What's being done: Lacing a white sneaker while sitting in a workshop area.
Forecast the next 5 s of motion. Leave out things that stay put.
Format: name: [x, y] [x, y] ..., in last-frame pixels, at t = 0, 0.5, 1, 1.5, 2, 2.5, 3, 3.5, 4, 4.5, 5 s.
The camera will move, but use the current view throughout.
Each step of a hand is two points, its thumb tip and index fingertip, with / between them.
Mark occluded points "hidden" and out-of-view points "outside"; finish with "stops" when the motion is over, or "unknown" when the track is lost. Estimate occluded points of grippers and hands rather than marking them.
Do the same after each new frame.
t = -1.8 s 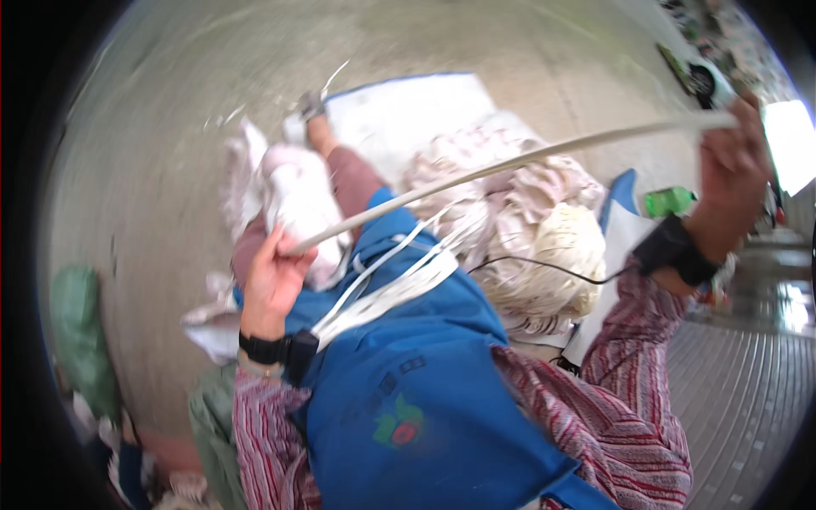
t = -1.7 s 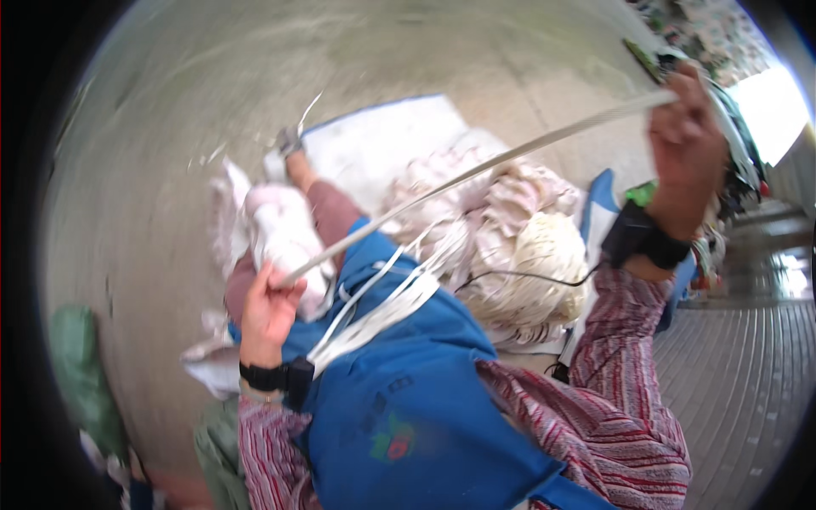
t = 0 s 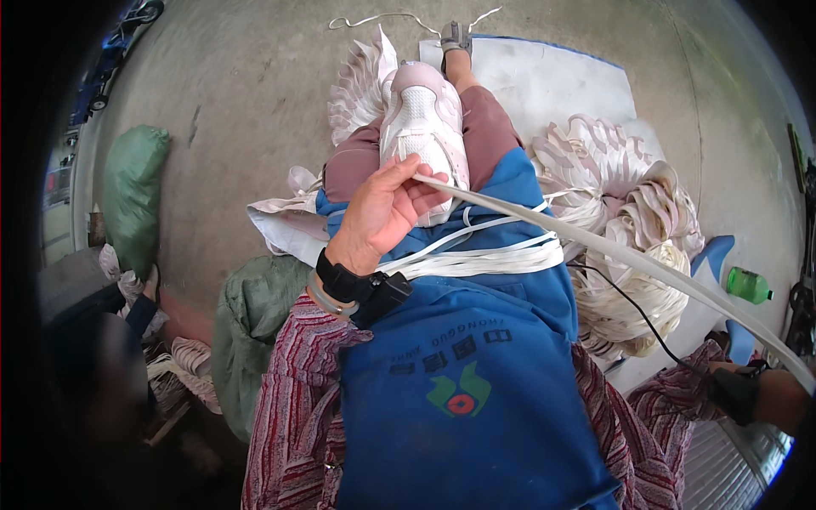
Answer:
white flat shoelace: [612, 250] [609, 289] [548, 256] [452, 242] [439, 167] [436, 152] [409, 222] [423, 246] [471, 248] [439, 194] [437, 183]
left hand: [409, 158]/[417, 165] [423, 151]/[445, 151] [388, 160]/[403, 173] [438, 186]/[438, 203] [504, 268]/[487, 280] [434, 199]/[407, 187] [408, 177]/[426, 181] [328, 160]/[352, 151] [284, 152]/[298, 147] [432, 221]/[442, 258] [508, 264]/[502, 297]

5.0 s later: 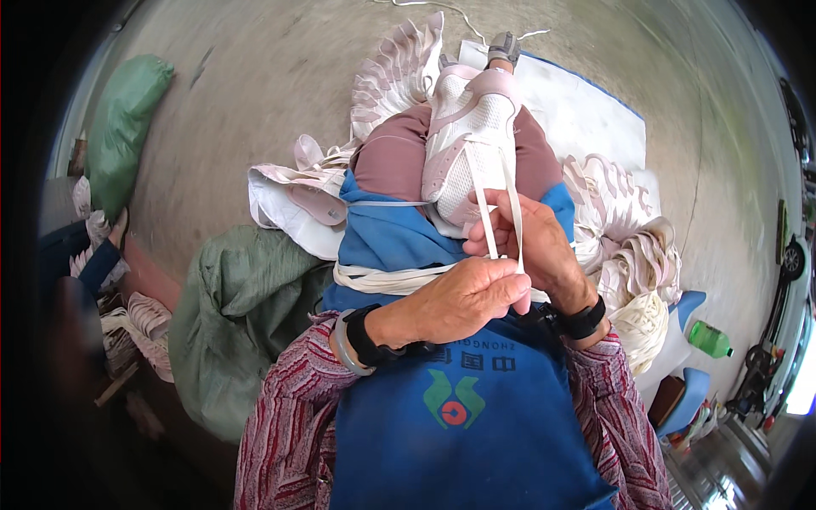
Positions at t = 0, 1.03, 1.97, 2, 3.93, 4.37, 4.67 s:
white flat shoelace: [482, 198] [478, 152] [467, 155] [467, 154] [475, 150] stops
left hand: [531, 280]/[516, 311] [134, 261]/[135, 251] [396, 182]/[404, 183] [402, 182]/[407, 185] [441, 139]/[437, 135] [441, 140]/[435, 142] [444, 138]/[433, 134]
right hand: [500, 196]/[476, 200] [612, 162]/[605, 161] [539, 230]/[537, 223] [540, 232]/[539, 225] [527, 163]/[524, 167] stops

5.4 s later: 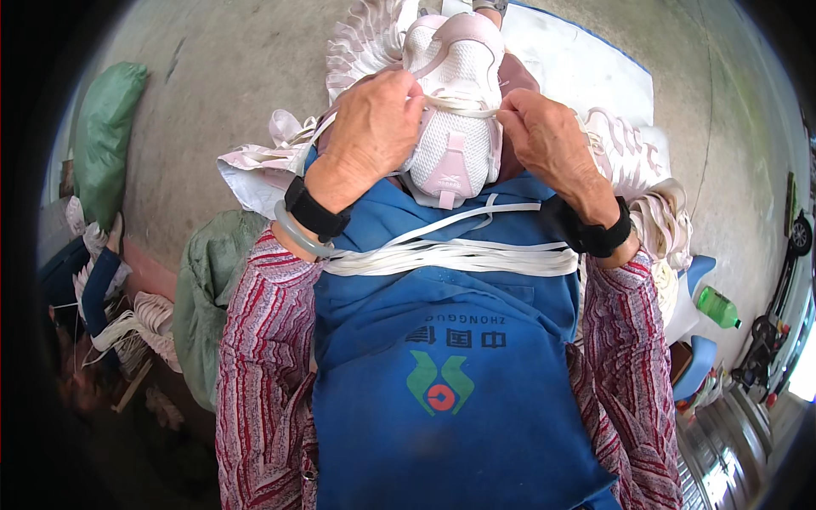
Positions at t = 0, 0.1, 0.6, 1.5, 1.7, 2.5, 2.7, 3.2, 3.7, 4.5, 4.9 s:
white flat shoelace: [456, 107] [456, 106] [454, 102] [408, 91] [413, 91] [431, 91] [428, 91] [447, 95] [456, 98] [442, 100] [451, 116]
white and pink sneaker upper: [454, 110] [454, 109] [451, 108] [471, 99] [477, 101] [472, 93] [470, 91] [469, 103] [469, 105] [466, 95] [469, 110]
left hand: [421, 94]/[410, 90] [418, 94]/[408, 93] [417, 100]/[406, 91] [480, 128]/[473, 115] [490, 128]/[486, 111] [498, 126]/[494, 113] [491, 121]/[489, 113] [442, 140]/[437, 129] [437, 113]/[434, 81] [433, 119]/[428, 102] [453, 130]/[461, 180]
right hand: [501, 110]/[506, 114] [502, 111]/[505, 118] [496, 106]/[497, 115] [502, 138]/[520, 116] [501, 142]/[516, 125] [508, 140]/[504, 118] [509, 140]/[508, 114] [465, 148]/[453, 125] [462, 142]/[464, 132] [447, 115]/[455, 116] [507, 307]/[512, 310]

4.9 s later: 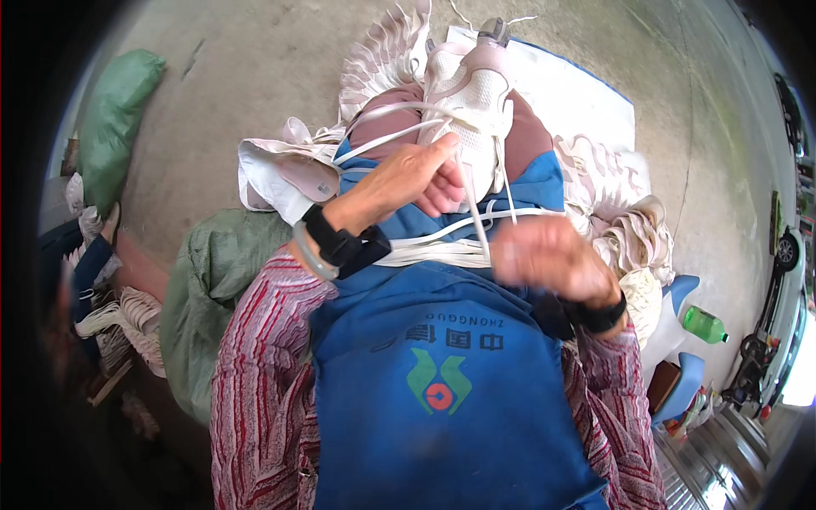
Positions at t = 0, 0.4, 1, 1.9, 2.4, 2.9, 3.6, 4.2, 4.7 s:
white flat shoelace: [456, 120] [469, 119] [466, 113] [471, 120] [489, 127] [485, 126] [502, 121] [483, 126] [480, 123]
left hand: [456, 136]/[459, 183] [498, 136]/[498, 157] [492, 144]/[485, 162] [499, 204]/[487, 226] [560, 317]/[535, 319] [450, 122]/[442, 119] [428, 119]/[422, 117] [446, 113]/[443, 115] [442, 121]/[430, 128]
right hand: [501, 275]/[505, 282] [501, 260]/[506, 262] [483, 222]/[477, 229] [496, 152]/[503, 157] [512, 167]/[482, 181] [570, 308]/[538, 322] [566, 327]/[524, 336] [628, 375]/[611, 382] [536, 373]/[518, 369]

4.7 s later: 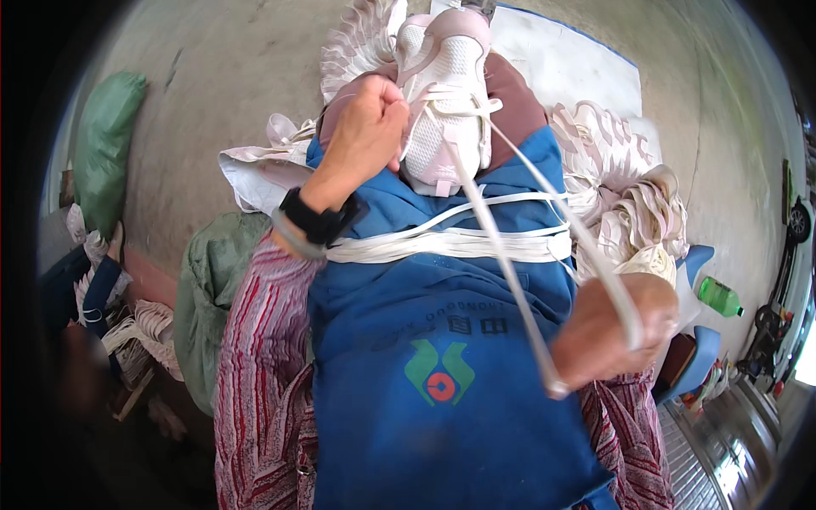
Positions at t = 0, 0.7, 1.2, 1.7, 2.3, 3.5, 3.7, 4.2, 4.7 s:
white flat shoelace: [454, 103] [451, 101] [451, 92] [425, 100] [438, 102] [436, 97] [432, 99] [435, 112] [444, 114]
left hand: [418, 104]/[408, 112] [436, 198]/[425, 202] [425, 184]/[417, 195] [391, 105]/[386, 116] [425, 93]/[420, 85] [423, 94]/[404, 106] [411, 93]/[401, 109] [478, 215]/[464, 225] [435, 114]/[422, 116]
right hand: [528, 386]/[509, 382] [488, 152]/[496, 122] [489, 114]/[488, 98] [475, 127]/[440, 101] [471, 132]/[444, 101] [485, 135]/[472, 98] [486, 137]/[478, 102] [446, 150]/[463, 155] [472, 143]/[473, 119]

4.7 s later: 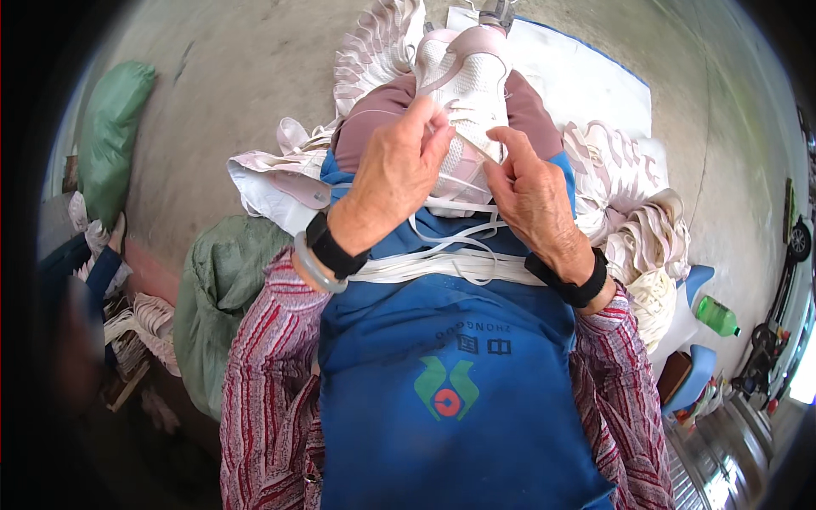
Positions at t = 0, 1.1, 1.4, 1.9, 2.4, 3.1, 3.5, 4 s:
left hand: [455, 137]/[442, 137] [455, 121]/[430, 124] [436, 152]/[418, 158] [456, 170]/[446, 189] [472, 173]/[471, 194] [449, 214]/[432, 211] [442, 215]/[427, 218] [400, 185]/[393, 203]
right hand: [490, 167]/[492, 142] [502, 175]/[501, 150] [497, 183]/[493, 177] [483, 186]/[472, 185] [498, 186]/[498, 180] [489, 174]/[505, 138] [478, 207]/[483, 201] [518, 174]/[514, 160]

